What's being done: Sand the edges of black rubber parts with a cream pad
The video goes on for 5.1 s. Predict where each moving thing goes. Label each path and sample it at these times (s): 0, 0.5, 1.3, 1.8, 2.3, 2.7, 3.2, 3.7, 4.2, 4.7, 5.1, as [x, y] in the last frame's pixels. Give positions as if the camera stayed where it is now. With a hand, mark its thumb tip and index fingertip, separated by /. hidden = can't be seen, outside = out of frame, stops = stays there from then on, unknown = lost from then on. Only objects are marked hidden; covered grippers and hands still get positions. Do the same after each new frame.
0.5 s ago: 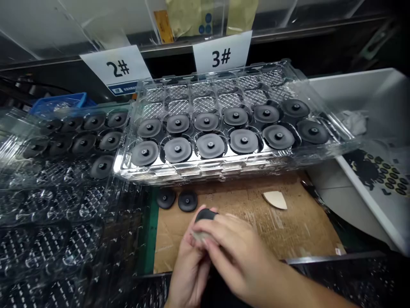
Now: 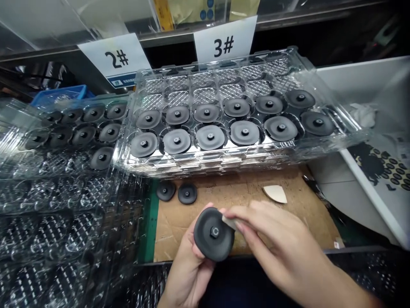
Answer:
black rubber disc part: [214, 234] [205, 228] [193, 220] [205, 224] [218, 223] [228, 227] [249, 205] [272, 195] [248, 206] [202, 232] [198, 258]
cream triangular sanding pad: [229, 222] [208, 221] [220, 228] [210, 235] [197, 235] [234, 249] [249, 216] [266, 226] [258, 226] [242, 213] [244, 202]
right hand: [237, 237]/[218, 229] [222, 221]/[207, 224] [223, 225]/[218, 220] [210, 234]/[193, 232] [224, 248]/[205, 236] [247, 240]/[231, 235] [254, 212]/[245, 207] [284, 223]/[272, 223] [274, 227]/[258, 227] [244, 218]/[240, 206] [245, 204]/[240, 197]

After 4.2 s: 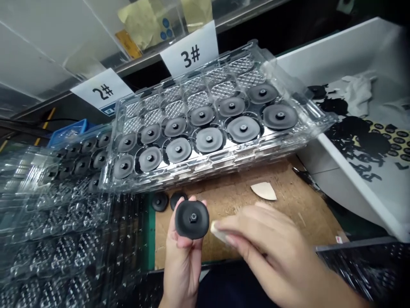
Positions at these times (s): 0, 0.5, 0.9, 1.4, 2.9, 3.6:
black rubber disc part: [192, 219] [172, 238] [168, 246] [166, 267] [175, 251] [180, 248]
cream triangular sanding pad: [221, 234] [230, 218] [231, 207] [176, 263] [177, 284] [206, 262]
left hand: [186, 225]/[181, 204] [154, 248]/[167, 219] [155, 260]/[167, 232] [159, 296]/[160, 239] [172, 258]/[174, 225] [172, 262]/[175, 221]
right hand: [227, 235]/[213, 236] [231, 222]/[227, 210] [230, 208]/[226, 201] [188, 293]/[167, 287] [182, 277]/[166, 277] [208, 257]/[197, 260]

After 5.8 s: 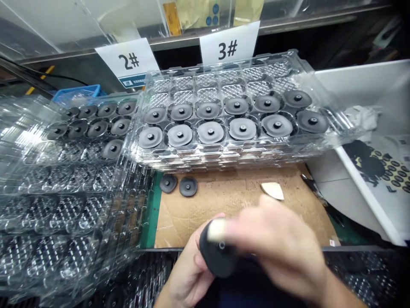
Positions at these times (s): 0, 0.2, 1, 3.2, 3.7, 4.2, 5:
black rubber disc part: hidden hidden [208, 239] [217, 244] [215, 237] [213, 231] [200, 222]
cream triangular sanding pad: [217, 230] [217, 226] hidden hidden hidden [208, 209] [197, 228]
right hand: [237, 235]/[221, 224] [223, 241]/[204, 244] [216, 226]/[199, 222] [232, 241]/[207, 244] [223, 252]/[211, 254] [225, 211]/[205, 215] [200, 230]/[184, 225]

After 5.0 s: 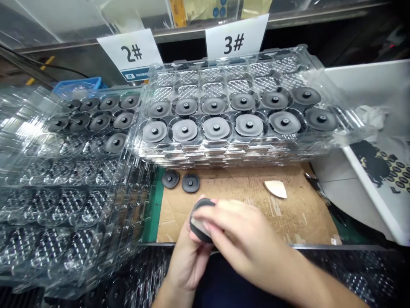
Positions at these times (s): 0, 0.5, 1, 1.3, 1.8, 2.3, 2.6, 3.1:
black rubber disc part: [203, 220] [202, 231] [203, 284] outside hidden hidden outside [238, 252]
cream triangular sanding pad: [200, 225] [210, 212] [231, 199] stops
left hand: [202, 222]/[202, 203] [190, 232]/[196, 207] [173, 280]/[203, 245] outside/[167, 277] unknown
right hand: [205, 228]/[189, 222] [231, 214]/[215, 214] [243, 226]/[231, 221] [250, 263]/[238, 259] unknown

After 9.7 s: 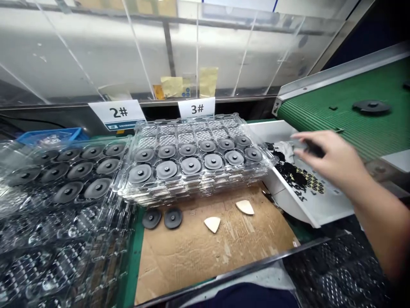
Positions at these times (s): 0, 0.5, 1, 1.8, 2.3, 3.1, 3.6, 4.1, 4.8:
cream triangular sanding pad: [212, 224] [212, 224] [203, 239] [222, 243] [213, 235] [228, 224] [205, 246] [212, 262] [242, 237]
black rubber disc part: [313, 148] [209, 267] [172, 253] [215, 258] [213, 248] [212, 237] [211, 236] [206, 251] [233, 257]
right hand: [300, 151]/[297, 139] [203, 286]/[195, 243] [205, 235]/[199, 235] [229, 254]/[215, 248] [236, 239]/[222, 236] [231, 231]/[224, 222] [222, 248]/[209, 238] [215, 268]/[199, 265] [242, 232]/[233, 229]

